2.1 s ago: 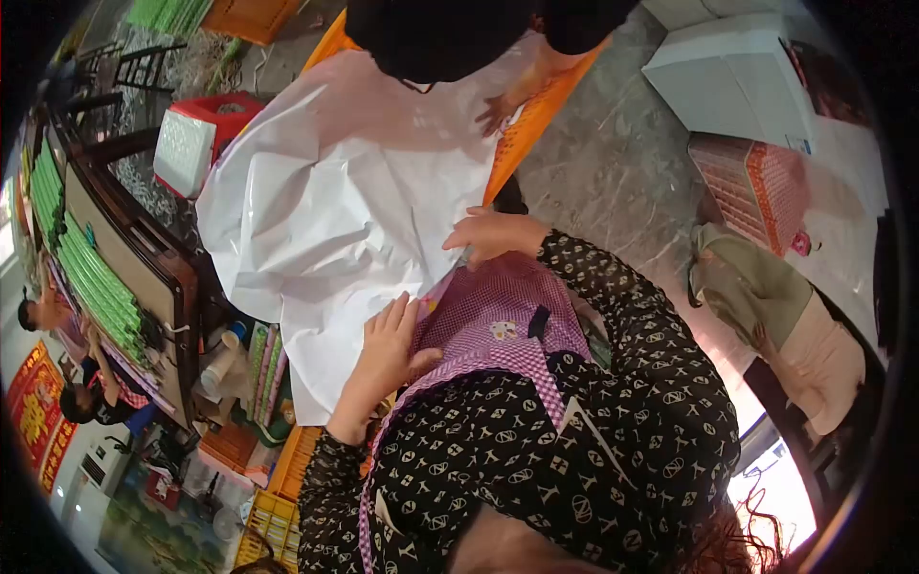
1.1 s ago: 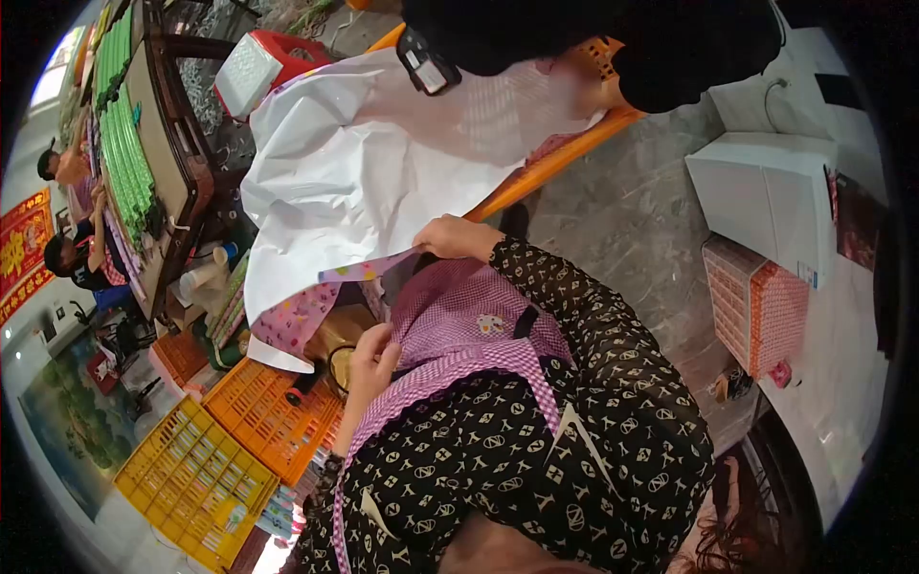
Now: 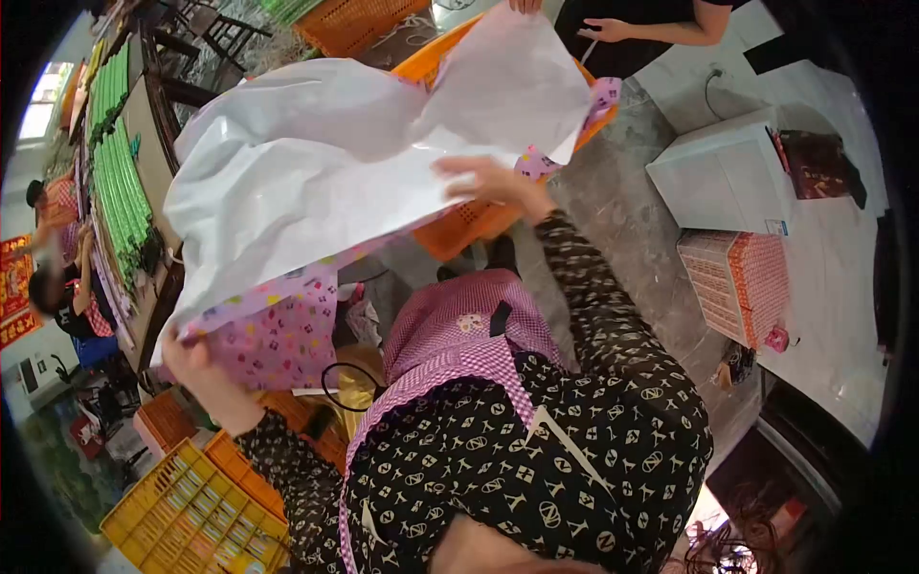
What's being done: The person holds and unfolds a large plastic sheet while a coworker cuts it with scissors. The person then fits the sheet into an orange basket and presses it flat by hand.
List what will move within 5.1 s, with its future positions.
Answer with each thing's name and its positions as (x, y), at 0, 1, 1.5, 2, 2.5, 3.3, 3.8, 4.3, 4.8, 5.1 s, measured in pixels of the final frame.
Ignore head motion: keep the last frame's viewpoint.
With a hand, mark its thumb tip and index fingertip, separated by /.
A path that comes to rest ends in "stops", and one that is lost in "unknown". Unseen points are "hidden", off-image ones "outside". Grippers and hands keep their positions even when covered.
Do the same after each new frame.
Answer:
large white plastic sheet with pink patterned side: (359, 165) (422, 150) (416, 156) (368, 146) (449, 128) (487, 92) (461, 117) (447, 114) (434, 130) (434, 133)
left hand: (174, 320)/(180, 309) (181, 406)/(172, 397) (211, 435)/(203, 425) (231, 432)/(226, 427) (374, 224)/(353, 218) (564, 174)/(564, 142) (579, 204)/(571, 174) (294, 119)/(285, 111) (291, 131)/(287, 133) (294, 128)/(289, 133)
right hand: (450, 198)/(443, 170) (633, 125)/(625, 120) (666, 102)/(672, 114) (559, 12)/(567, 18) (565, 30)/(568, 38) (567, 23)/(571, 28) outside outside (519, 1)/(520, 6) (527, 4)/(528, 9)

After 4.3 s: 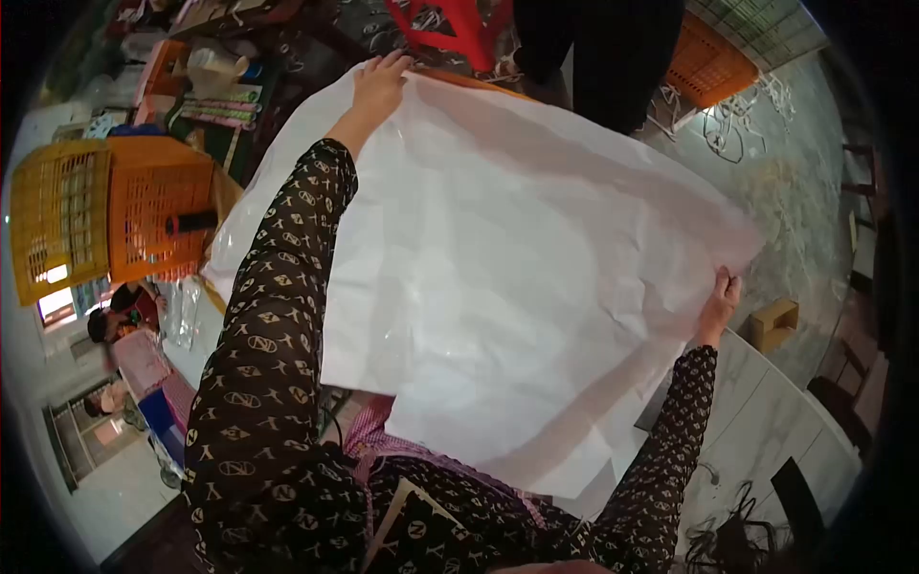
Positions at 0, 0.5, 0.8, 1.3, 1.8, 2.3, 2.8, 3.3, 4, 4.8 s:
large white plastic sheet with pink patterned side: (495, 273) (481, 253) (479, 252) (472, 245) (470, 224) (489, 97) (506, 135) (510, 167) (499, 170) (516, 171)
left hand: (403, 77)/(406, 58) (402, 74)/(401, 69) (406, 76)/(401, 72) (400, 74)/(395, 64) (413, 88)/(407, 66) (421, 144)/(413, 114) (426, 136)/(405, 110) (454, 221)/(440, 183) (384, 280)/(397, 275) (344, 262)/(355, 259)
right hand: (725, 270)/(720, 271) (717, 268)/(711, 271) (717, 278)/(711, 278) (663, 381)/(660, 384) (777, 444)/(780, 408) unknown

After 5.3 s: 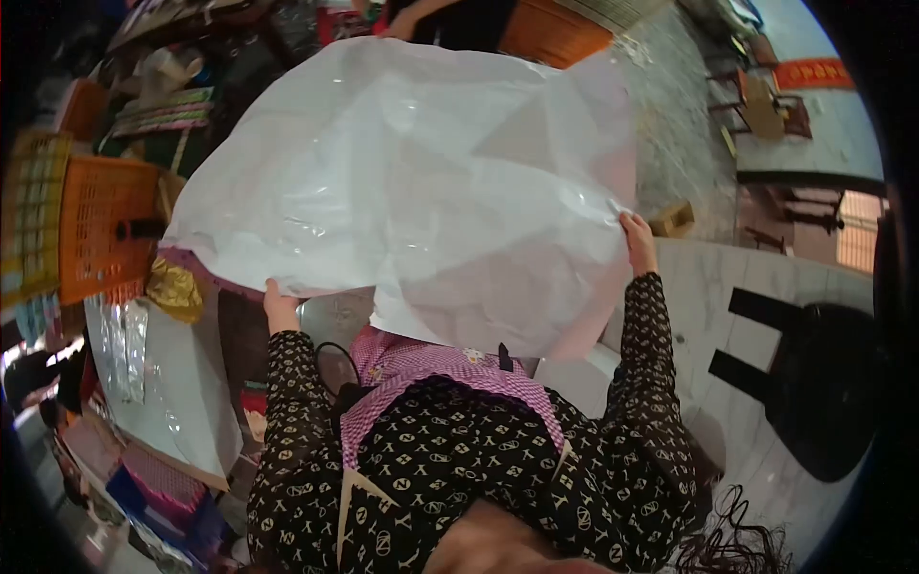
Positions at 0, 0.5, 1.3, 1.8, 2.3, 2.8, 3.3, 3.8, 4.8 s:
large white plastic sheet with pink patterned side: (431, 194) (419, 191) (415, 190) (413, 191) (411, 194) (414, 191) (410, 191) (403, 195) (398, 209)
left hand: (273, 277)/(286, 274) (271, 275)/(282, 271) (265, 271)/(276, 269) (266, 272)/(274, 269) (264, 273)/(270, 266) (261, 272)/(267, 267) (258, 271)/(263, 265) (247, 270)/(255, 266) (252, 276)/(256, 272)

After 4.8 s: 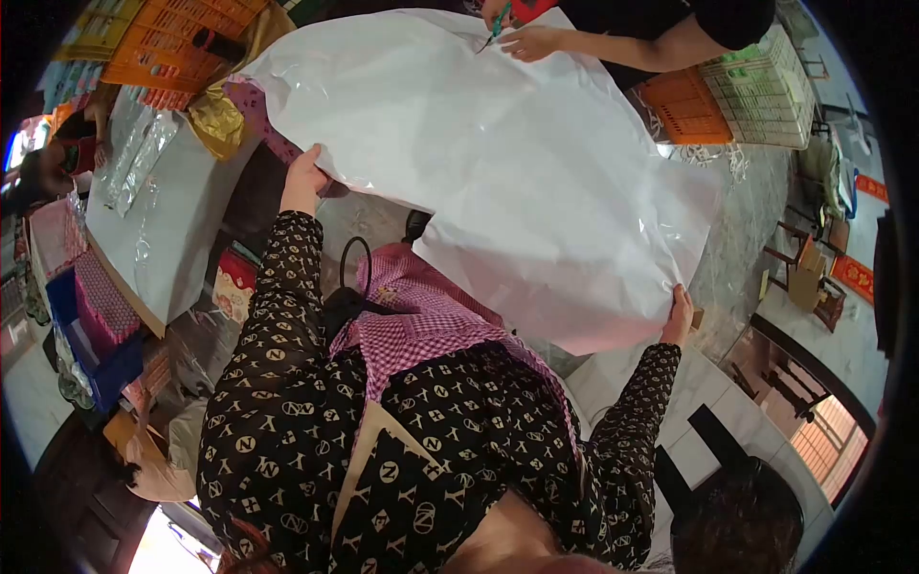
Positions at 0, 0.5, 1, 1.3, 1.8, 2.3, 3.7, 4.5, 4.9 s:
left hand: (317, 143)/(321, 142) (319, 141)/(323, 140) (317, 144)/(320, 142) (314, 146)/(319, 144) (310, 138)/(315, 137) (300, 119)/(306, 119) (293, 106)/(295, 107) (293, 97)/(292, 97) (291, 93)/(293, 91)
right hand: (681, 284)/(674, 282) (679, 284)/(673, 282) (680, 284)/(674, 282) (682, 282)/(675, 280) (683, 281)/(678, 277) (685, 279)/(679, 277) (684, 271)/(679, 267) stops

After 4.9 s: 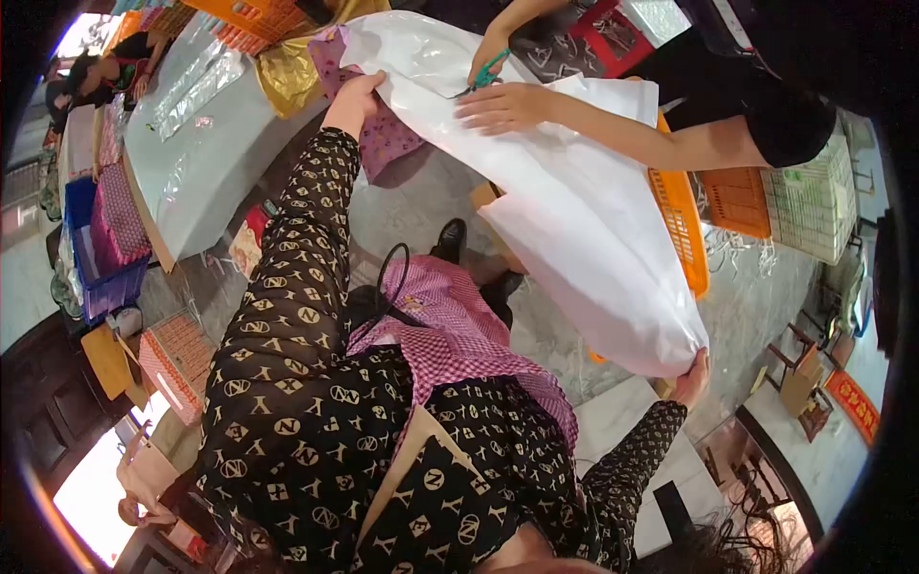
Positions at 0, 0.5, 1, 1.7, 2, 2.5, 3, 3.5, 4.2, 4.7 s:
large white plastic sheet with pink patterned side: (560, 194) (561, 193) (568, 200) (568, 208) (567, 208) (565, 210) (583, 241) (613, 268) (620, 274) (607, 220)
white and pink plastic sheet offcut: hidden hidden hidden hidden hidden hidden (393, 89) (422, 98) stops
left hand: (383, 70)/(383, 69) (388, 64)/(389, 63) (387, 59)/(387, 63) (391, 55)/(389, 58) (392, 54)/(389, 57) (389, 54)/(389, 58) (383, 56)/(382, 60) (406, 44)/(413, 50) (500, 119)/(494, 126) (502, 54)/(501, 55)
right hand: (705, 347)/(701, 341) (704, 349)/(700, 344) (705, 356)/(700, 350) (705, 357)/(698, 355) (707, 356)/(700, 352) (706, 355)/(699, 351) (703, 361)/(698, 356) (683, 375)/(677, 372) (658, 385)/(652, 387) (723, 352)/(716, 350)

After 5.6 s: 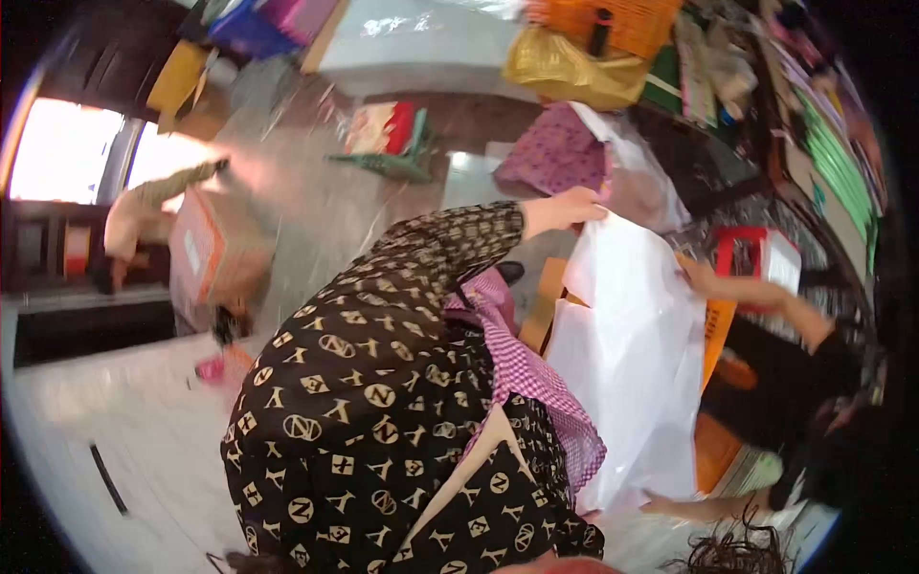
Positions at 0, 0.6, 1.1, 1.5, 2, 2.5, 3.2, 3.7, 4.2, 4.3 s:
large white plastic sheet with pink patterned side: (632, 359) (634, 346) (629, 385) (628, 386) (629, 379) (650, 330) (628, 324) (623, 326) (598, 395) (596, 393)
left hand: (605, 218)/(602, 220) (580, 288)/(572, 289) (590, 333)/(578, 328) (591, 342)/(574, 341) (588, 364)/(579, 366) (598, 268)/(589, 273) (634, 296)/(631, 294) (614, 297)/(621, 298) (583, 299)/(586, 298) (581, 307)/(584, 305)
right hand: (628, 507)/(625, 492) (666, 450)/(657, 440) (570, 463)/(571, 462) (576, 455)/(574, 453) (574, 431)/(574, 430) (573, 398)/(571, 396) (573, 393)/(576, 392) (551, 406)/(564, 402) (565, 410)/(574, 419) (567, 408)/(574, 426)

